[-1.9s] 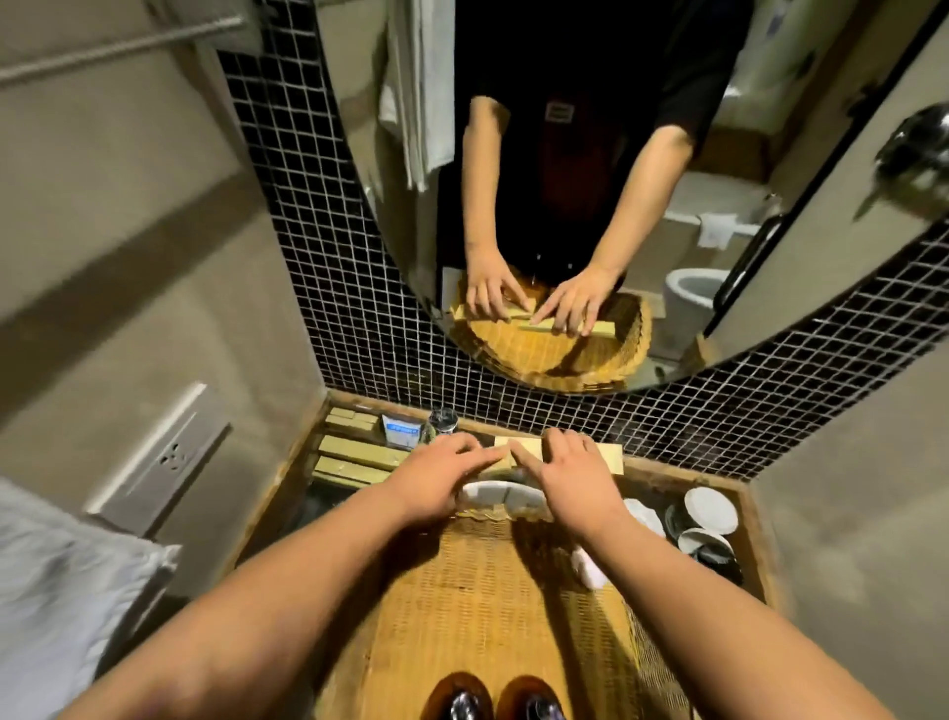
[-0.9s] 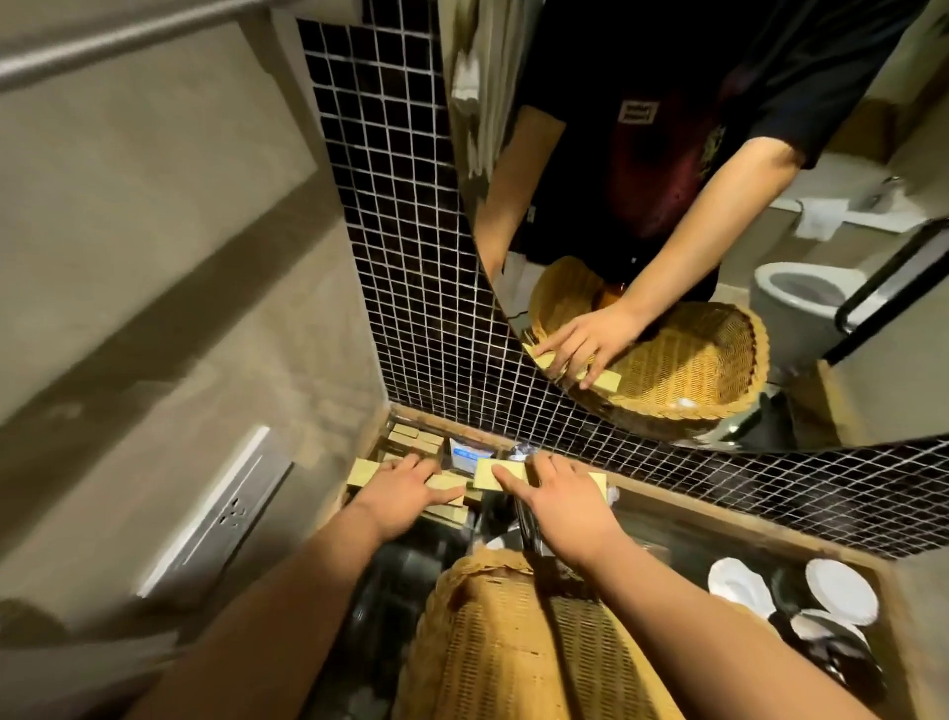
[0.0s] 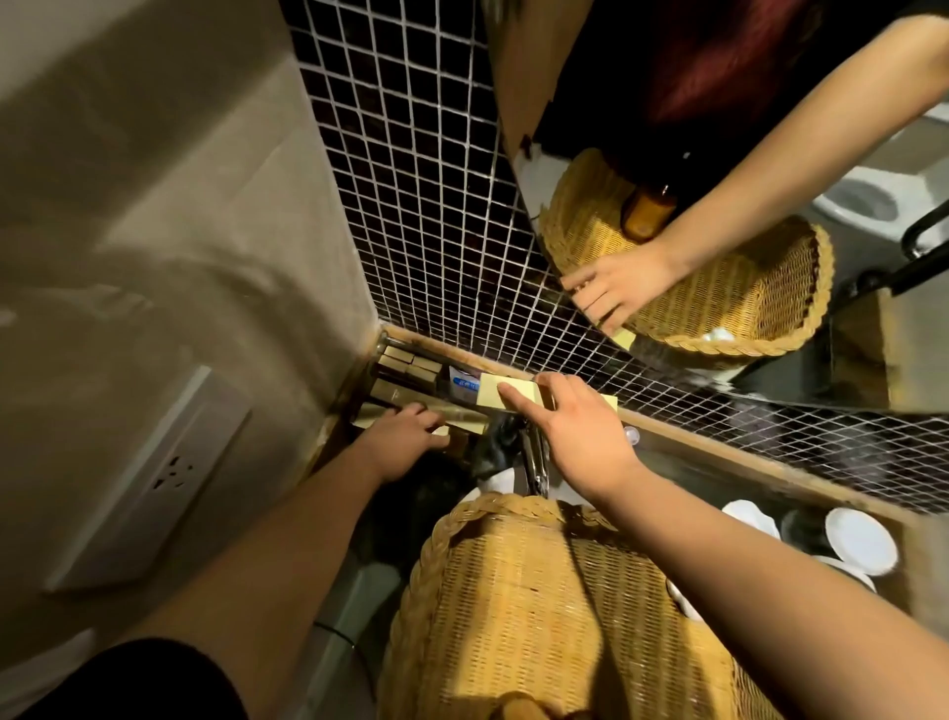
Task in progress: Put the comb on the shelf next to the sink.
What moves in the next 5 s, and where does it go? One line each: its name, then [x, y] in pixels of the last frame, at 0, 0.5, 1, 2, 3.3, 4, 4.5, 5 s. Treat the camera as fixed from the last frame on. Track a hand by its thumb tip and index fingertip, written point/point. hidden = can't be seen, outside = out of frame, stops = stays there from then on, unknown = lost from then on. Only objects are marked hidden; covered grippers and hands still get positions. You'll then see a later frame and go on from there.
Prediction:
long yellow comb box: [546, 399] [548, 399] [546, 403] [413, 418] stops
left hand: [428, 452]/[447, 431] [416, 451]/[450, 429] [419, 483]/[440, 434] [382, 510]/[391, 461] [400, 477]/[417, 419] [421, 488]/[439, 439] [438, 481]/[467, 439] [412, 486]/[446, 431]
right hand: [553, 423]/[507, 371] [560, 428]/[509, 369] [551, 428]/[506, 367] [417, 436]/[396, 413] [446, 464]/[452, 465] [431, 461]/[448, 428] [491, 531]/[507, 468] [581, 574]/[593, 509]

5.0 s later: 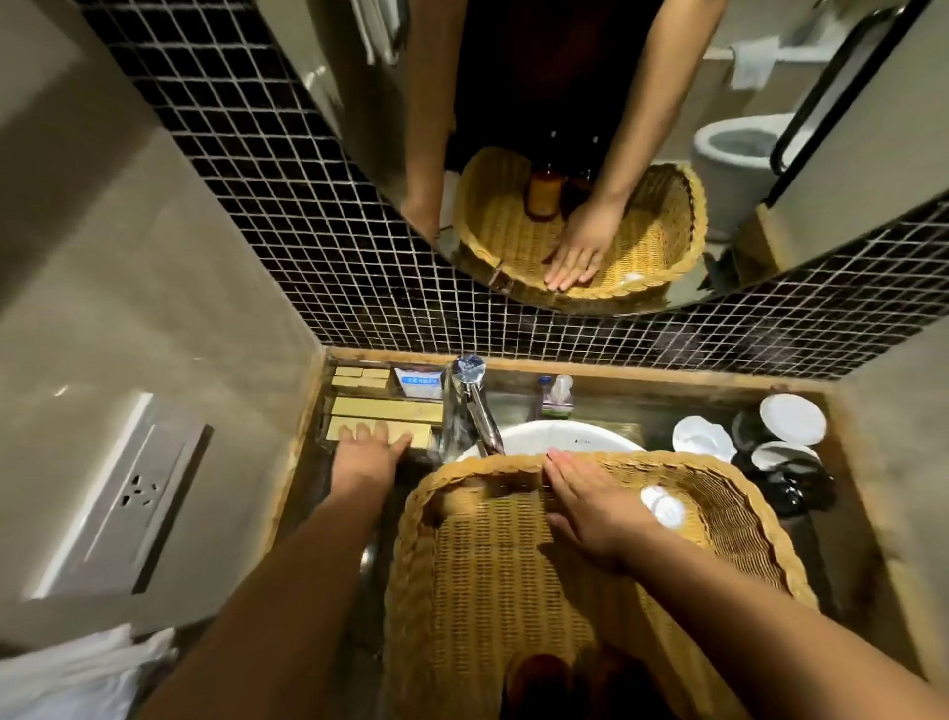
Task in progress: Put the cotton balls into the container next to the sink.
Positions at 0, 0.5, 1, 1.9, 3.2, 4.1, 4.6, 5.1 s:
white cotton ball: [654, 499] [654, 499] [654, 499] [669, 512] hidden hidden [706, 438] [704, 458]
white cotton ball: [669, 512] [669, 512] [669, 512] [686, 516] [684, 572] [789, 456] [785, 457] [779, 458]
left hand: [385, 483]/[406, 426] [520, 469]/[516, 422] [615, 536]/[628, 489] [672, 519]/[689, 491] [599, 555]/[606, 542] [731, 439]/[736, 421] [713, 443]/[713, 434] [708, 461]/[711, 447]
right hand: [547, 510]/[546, 452] [641, 544]/[650, 483] [708, 574]/[684, 502] [684, 563]/[679, 505] [681, 597]/[671, 568] [789, 492]/[775, 447] [785, 488]/[774, 439] [789, 497]/[770, 446]

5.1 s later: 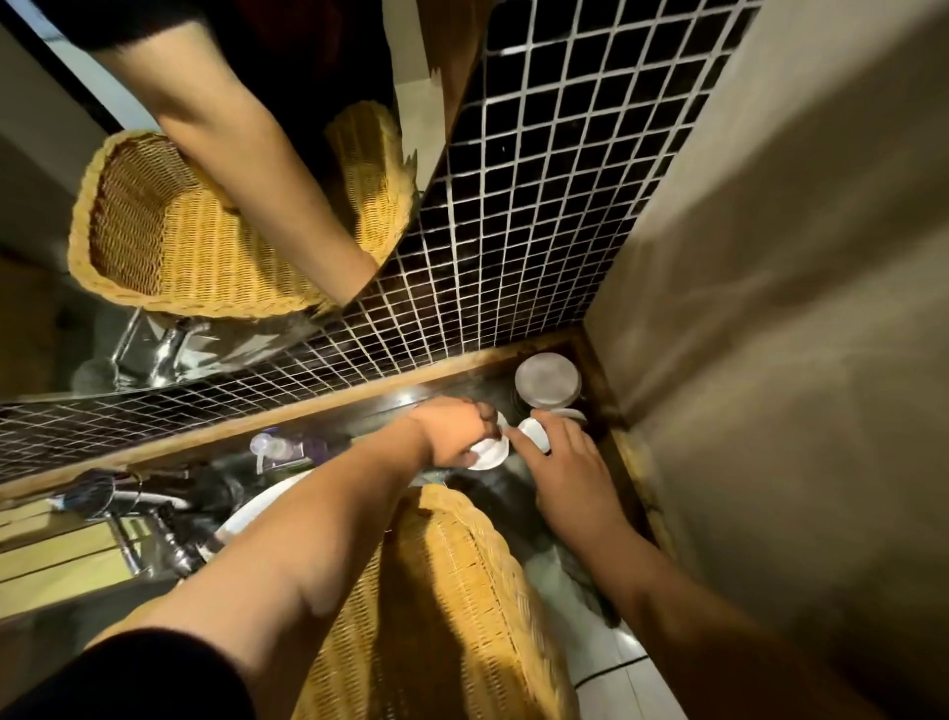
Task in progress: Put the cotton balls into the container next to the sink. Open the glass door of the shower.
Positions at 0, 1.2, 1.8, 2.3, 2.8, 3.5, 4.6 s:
white cotton ball: [534, 435] [466, 436] [469, 427] [469, 434] [469, 434] hidden hidden
left hand: [472, 459]/[482, 434] [373, 469]/[410, 433] [367, 464]/[394, 435] [372, 461]/[388, 432] [386, 472]/[393, 415] outside outside
right hand: [545, 481]/[517, 429] [462, 457]/[444, 432] [477, 464]/[455, 433] [471, 462]/[466, 408] [486, 472]/[476, 402] outside outside

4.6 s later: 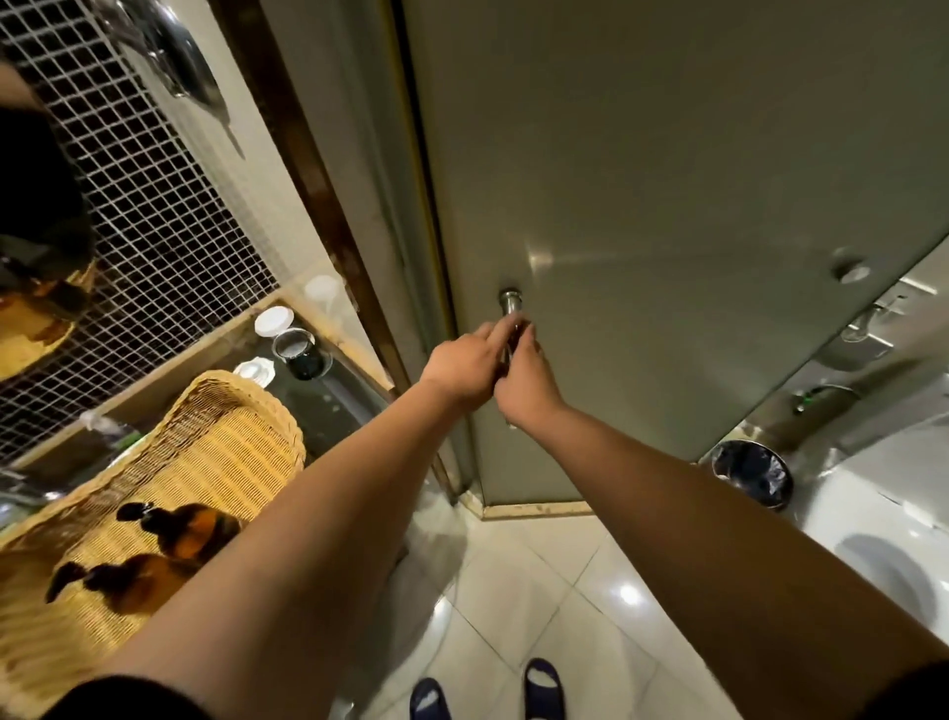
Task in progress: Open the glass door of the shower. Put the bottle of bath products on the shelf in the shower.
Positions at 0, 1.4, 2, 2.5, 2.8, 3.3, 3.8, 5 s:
frosted glass shower door: [652, 223] [739, 342] [850, 349] [914, 379] outside outside stops
left hand: [504, 365]/[516, 311] [574, 669]/[607, 658] outside outside outside [376, 535]/[383, 493] [36, 503]/[17, 479] [177, 574]/[146, 564]
right hand: [498, 370]/[525, 317] [607, 647]/[736, 587] outside outside outside [437, 535]/[475, 438] [53, 505]/[42, 421] [173, 565]/[185, 510]

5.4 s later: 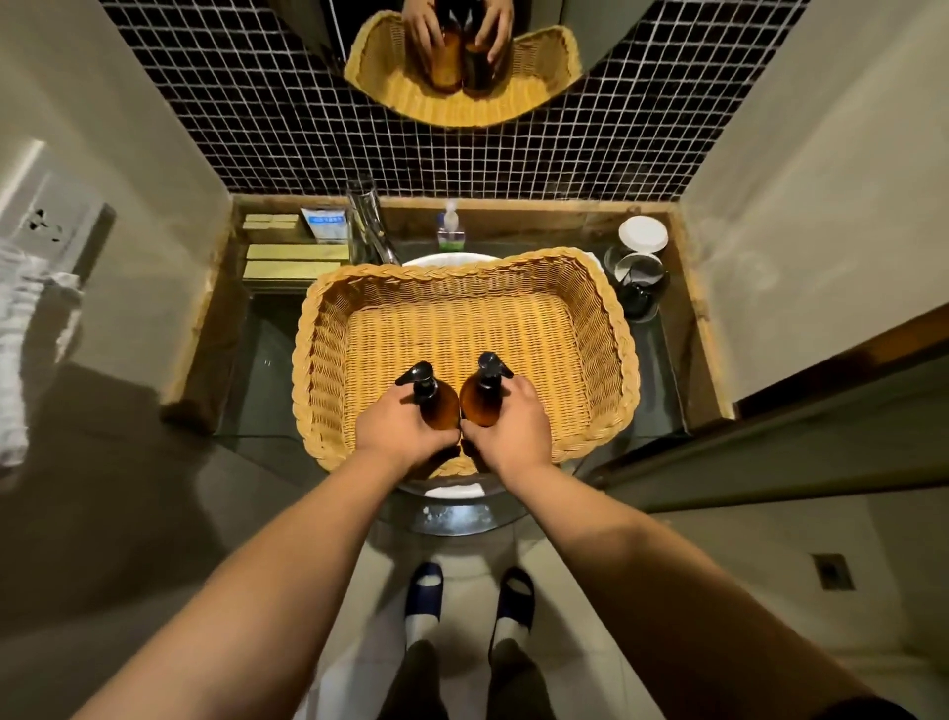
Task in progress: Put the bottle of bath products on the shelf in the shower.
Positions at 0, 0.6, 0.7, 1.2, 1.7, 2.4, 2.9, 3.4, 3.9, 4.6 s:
amber pump bottle with yellow label: [434, 407] [550, 343] [626, 354] outside outside outside outside outside outside outside
dark amber pump bottle: [482, 399] [624, 361] [715, 384] outside outside outside outside outside outside outside
left hand: [470, 427]/[445, 411] [554, 379]/[571, 290] [628, 398]/[642, 315] outside outside outside outside outside outside outside
right hand: [461, 423]/[487, 385] [604, 395]/[639, 310] [672, 411]/[745, 338] outside outside outside outside outside outside outside

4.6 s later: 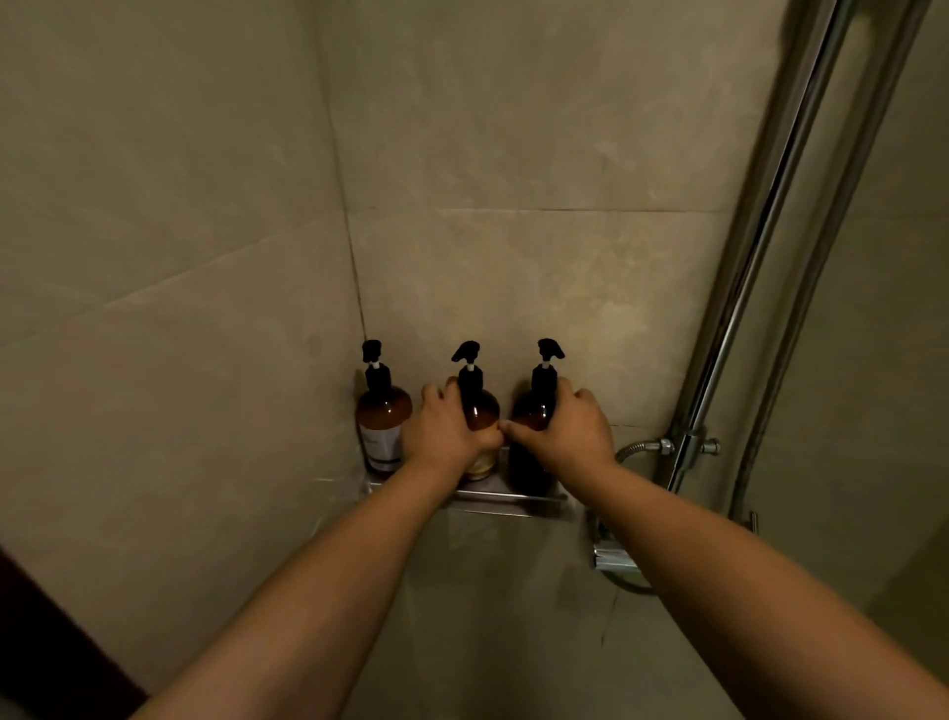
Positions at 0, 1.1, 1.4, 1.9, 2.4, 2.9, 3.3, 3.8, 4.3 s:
amber pump bottle with yellow label: [476, 423] [470, 431] [457, 432] [444, 433] stops
dark amber pump bottle: [535, 430] [520, 437] [508, 435] [496, 435] [495, 430] stops
left hand: [504, 429]/[452, 383] [477, 437]/[485, 387] [462, 440]/[469, 391] [451, 435]/[454, 385] [453, 437]/[448, 386] [413, 457]/[399, 397] [384, 458]/[401, 395] [414, 469]/[419, 398] [424, 481]/[435, 408]
right hand: [502, 423]/[551, 385] [532, 470]/[513, 407] [522, 463]/[497, 406] [506, 463]/[481, 405] [500, 468]/[483, 404] [505, 483]/[483, 404] [506, 487]/[484, 404] [489, 479]/[490, 405] [476, 502]/[481, 428]

